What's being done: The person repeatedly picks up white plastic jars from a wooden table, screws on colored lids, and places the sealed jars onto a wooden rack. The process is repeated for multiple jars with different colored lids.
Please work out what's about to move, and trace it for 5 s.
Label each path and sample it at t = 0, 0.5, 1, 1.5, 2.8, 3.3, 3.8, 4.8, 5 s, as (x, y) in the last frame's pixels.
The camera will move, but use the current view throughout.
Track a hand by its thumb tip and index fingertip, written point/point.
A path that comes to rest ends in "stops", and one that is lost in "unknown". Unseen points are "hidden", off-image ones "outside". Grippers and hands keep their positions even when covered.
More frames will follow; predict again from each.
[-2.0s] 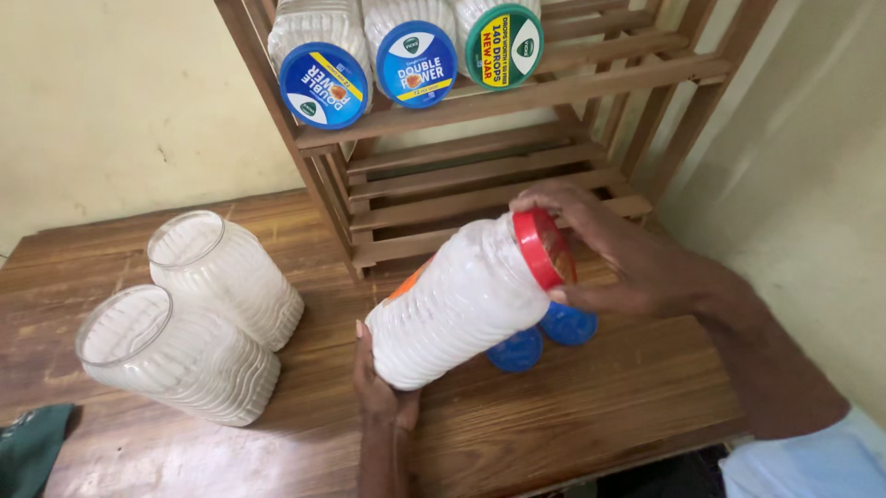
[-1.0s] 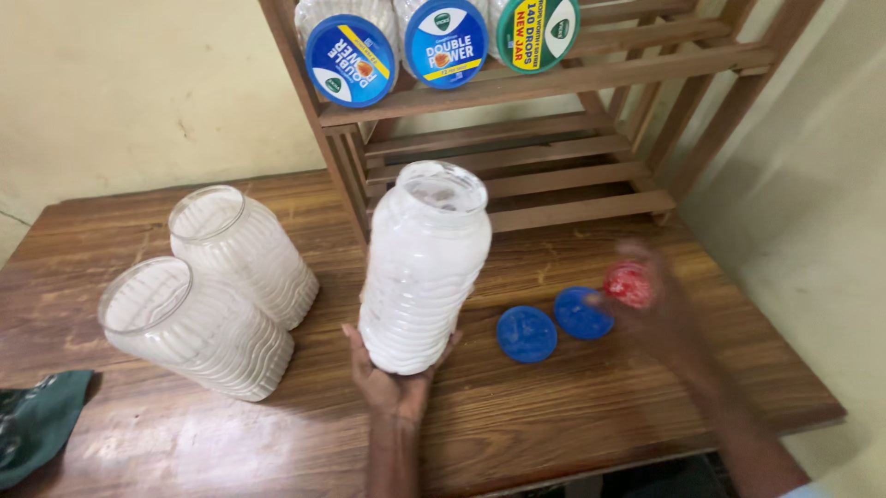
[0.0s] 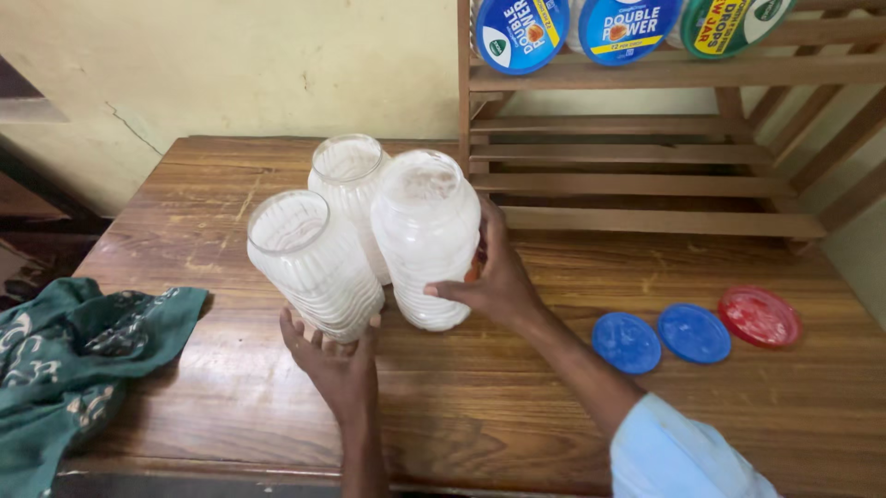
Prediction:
white plastic jar with orange label: (426, 242) (404, 185) (408, 181) (434, 168) stops
ribbed white plastic jar: (316, 267) (317, 216) (324, 214) (383, 195) stops
ribbed white plastic jar: (349, 187) (333, 135) (344, 118) stops
ribbed white plastic jar: (688, 17) (688, 17) (688, 17) (688, 17) (597, 339) (540, 350) (559, 349) (386, 289) (382, 276)
green lid: (734, 21) (734, 21) (734, 21) (734, 21) (758, 344) (669, 332) (702, 329) (722, 393) (716, 386)
left hand: (377, 317)/(284, 310) (386, 264)/(293, 252) (384, 268)/(297, 260) (598, 227)/(577, 170) (681, 400)/(682, 271) (638, 385)/(613, 289) (642, 397)/(602, 274) (431, 300)/(324, 249) (423, 287)/(317, 234)
right hand: (426, 293)/(472, 191) (400, 232)/(447, 143) (419, 245)/(463, 149) (681, 93)/outside (718, 401)/(751, 269) (631, 347)/(648, 271) (661, 383)/(668, 258) (712, 427)/(743, 371) (704, 421)/(742, 365)

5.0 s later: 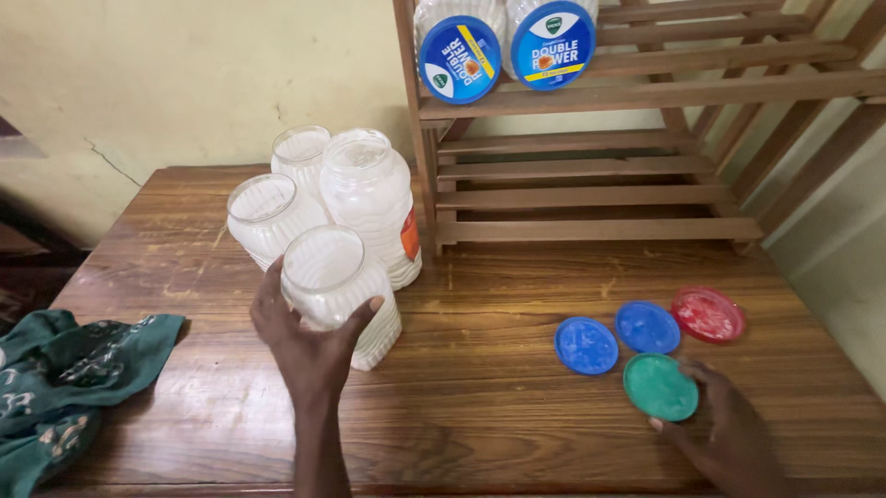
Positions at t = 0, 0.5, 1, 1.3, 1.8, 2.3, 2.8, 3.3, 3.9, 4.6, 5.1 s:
ribbed white plastic jar: (343, 297) (342, 276) (337, 267) (337, 258) stops
ribbed white plastic jar: (547, 7) (547, 7) (547, 7) outside outside (661, 214) (559, 334) (533, 310) (563, 321) (565, 324) (551, 309)
blue Double Power lid: (552, 46) (552, 46) (552, 46) (558, 39) (591, 32) (818, 256) (631, 325) (620, 293) (619, 294) (636, 298) (660, 286)
left hand: (379, 306)/(276, 261) (373, 276)/(272, 242) (389, 298)/(275, 269) (394, 291)/(287, 263) (396, 284)/(274, 269) (583, 335)/(493, 244) (611, 386)/(560, 267) (581, 352)/(554, 262) (611, 362)/(547, 257) (602, 371)/(540, 261) (580, 358)/(504, 261)
right hand: (658, 423)/(690, 367) (661, 416)/(698, 354) (591, 215)/(620, 138) (523, 89)/outside (558, 72)/outside (670, 319)/(764, 174) (616, 384)/(617, 265) (586, 305)/(628, 246) (591, 352)/(591, 240) (632, 362)/(578, 275) (659, 320)/(652, 243)

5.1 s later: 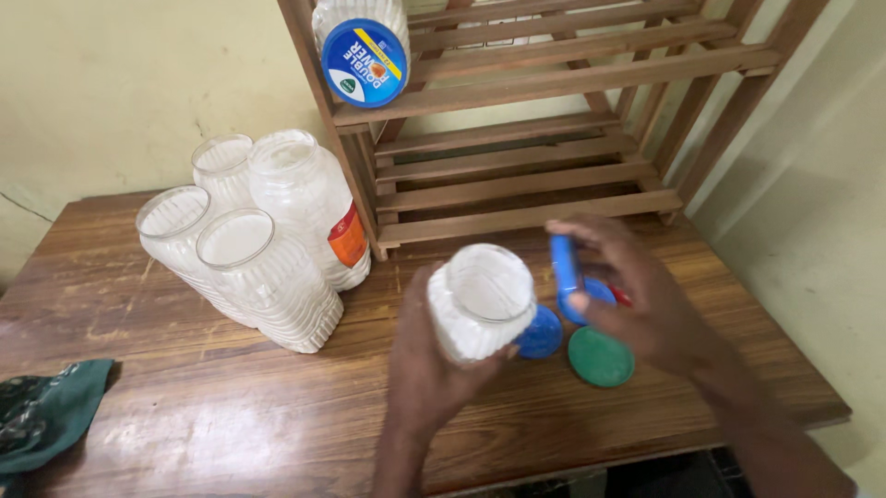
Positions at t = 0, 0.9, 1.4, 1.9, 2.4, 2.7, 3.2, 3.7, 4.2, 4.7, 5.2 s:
ribbed white plastic jar: (479, 307) (284, 387) (140, 394) (136, 339) (123, 331) stops
blue Double Power lid: (565, 274) (636, 328) (644, 335) (638, 347) stops
ribbed white plastic jar: (357, 14) (357, 14) (357, 14) (357, 14) (351, 3) outside outside outside (417, 205) (425, 336) (441, 369)
blue Double Power lid: (364, 62) (364, 62) (364, 62) (364, 62) (376, 59) (378, 55) (381, 53) (411, 28) (479, 156) (448, 289) (447, 310)
left hand: (511, 351)/(427, 267) (344, 400)/(230, 348) (208, 380)/(60, 375) (188, 322)/(45, 323) (359, 101)/(336, 17) (377, 87)/(334, 17) (383, 94)/(342, 11) (385, 91)/outside (465, 290)/(346, 163) (474, 371)/(386, 304) (468, 405)/(415, 304)
right hand: (574, 304)/(561, 232) (646, 344)/(667, 306) (643, 340)/(668, 317) (452, 324)/(451, 290) (370, 89)/(362, 12) (383, 86)/(360, 12) (386, 97)/outside (406, 90)/outside (457, 260)/(440, 72) (403, 337)/(419, 242) (429, 369)/(394, 298)

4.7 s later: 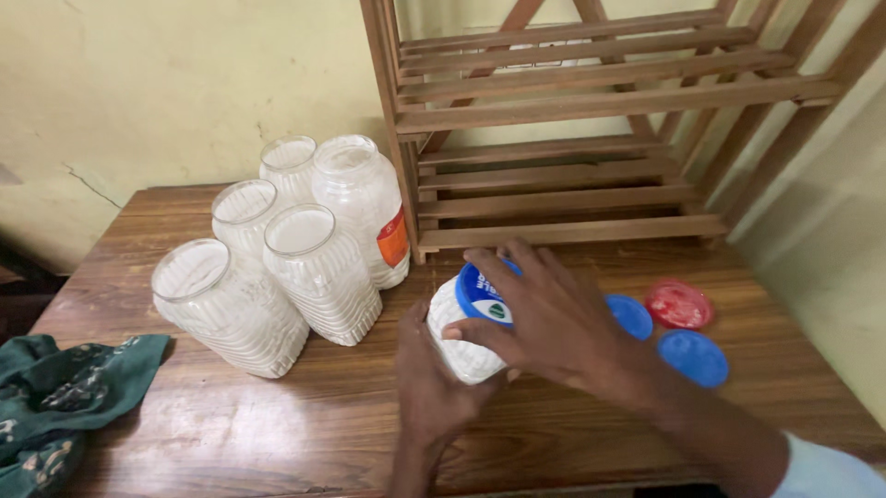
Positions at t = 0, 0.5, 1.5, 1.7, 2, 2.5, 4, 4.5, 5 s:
ribbed white plastic jar: (468, 336) (479, 369) (482, 367) (485, 365) (472, 350) (394, 351) (269, 340) (251, 327) (258, 335)
blue Double Power lid: (494, 293) (491, 313) (493, 311) (501, 316) (514, 282) (575, 328) (527, 377) stops
left hand: (515, 372)/(436, 302) (508, 403)/(463, 304) (518, 399)/(460, 308) (517, 399)/(461, 308) (513, 399)/(444, 312) (439, 386)/(346, 329) (337, 378)/(228, 359) (319, 364)/(220, 346) (397, 341)/(373, 307)
right hand: (454, 332)/(473, 247) (477, 364)/(449, 296) (492, 377)/(444, 271) (518, 364)/(460, 288) (519, 337)/(485, 244) (575, 354)/(576, 289) (530, 424)/(530, 376) (517, 426)/(514, 388) (521, 445)/(519, 408)

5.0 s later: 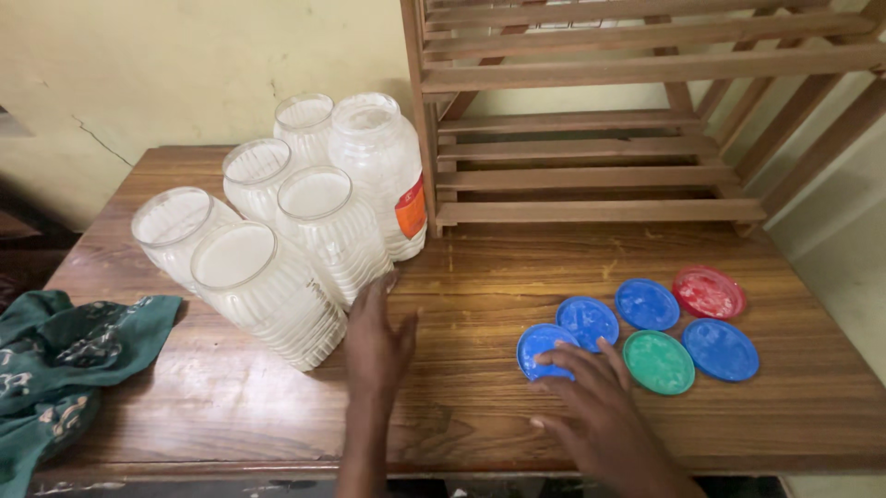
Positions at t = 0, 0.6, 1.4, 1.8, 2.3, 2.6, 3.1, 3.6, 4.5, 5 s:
white plastic jar with orange label: (379, 174) (379, 174) (399, 183) (418, 195) (487, 261) (495, 269) (498, 271) (488, 280) (479, 298) (473, 300)
red lid: (709, 293) (709, 293) (709, 293) (709, 293) (709, 293) (709, 293) (705, 277) (605, 232) (473, 241) (475, 249)
ribbed white plastic jar: (335, 235) (309, 223) (316, 231) stops
ribbed white plastic jar: (269, 296) (248, 294) stops
left hand: (412, 310)/(388, 273) (377, 302)/(366, 267) (408, 149)/(340, 104) (444, 190)/(373, 125) (501, 243)/(421, 172) (502, 270)/(435, 202) (517, 293)/(437, 206) (519, 305)/(431, 211) (525, 309)/(438, 224) (521, 308)/(430, 226)
right hand: (537, 423)/(538, 385) (551, 430)/(551, 399) (580, 446)/(585, 416) (508, 341)/(522, 275) (468, 310)/(531, 211) (526, 348)/(544, 276) (678, 305)/(717, 266) (606, 285)/(600, 178) (470, 284)/(435, 203) (481, 286)/(427, 216)

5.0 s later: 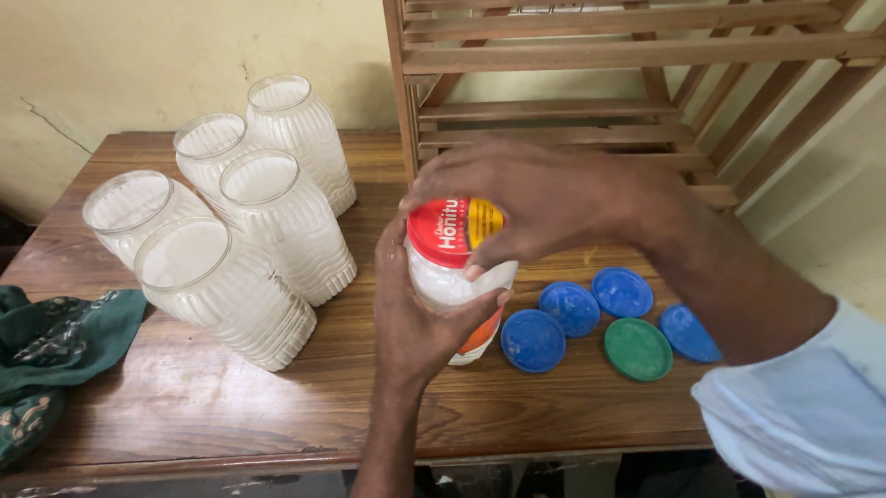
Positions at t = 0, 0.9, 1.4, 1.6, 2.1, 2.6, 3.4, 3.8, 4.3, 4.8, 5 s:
white plastic jar with orange label: (455, 286) (462, 282) (463, 283) (459, 285) (463, 285) (468, 279) (511, 230) (504, 132) (467, 119) (466, 122) (449, 119)
red lid: (455, 230) (465, 217) (462, 219) (453, 215) (459, 217) (467, 213) (532, 218) (516, 191) (467, 172) (470, 169) (455, 167)
left hand: (505, 294)/(412, 213) (507, 296)/(416, 208) (506, 296)/(416, 208) (505, 295)/(419, 209) (508, 296)/(418, 208) (505, 296)/(422, 204) (519, 295)/(464, 169) (509, 232)/(476, 155) (469, 202)/(447, 152) (475, 210)/(435, 160) (424, 235)/(386, 180)
right hand: (463, 272)/(408, 202) (447, 267)/(419, 165) (438, 272)/(435, 166) (419, 266)/(462, 166) (423, 274)/(456, 152) (428, 263)/(463, 177) (521, 288)/(510, 152) (507, 233)/(499, 167) (479, 198)/(457, 152) (478, 207)/(469, 148) (480, 267)/(476, 206)

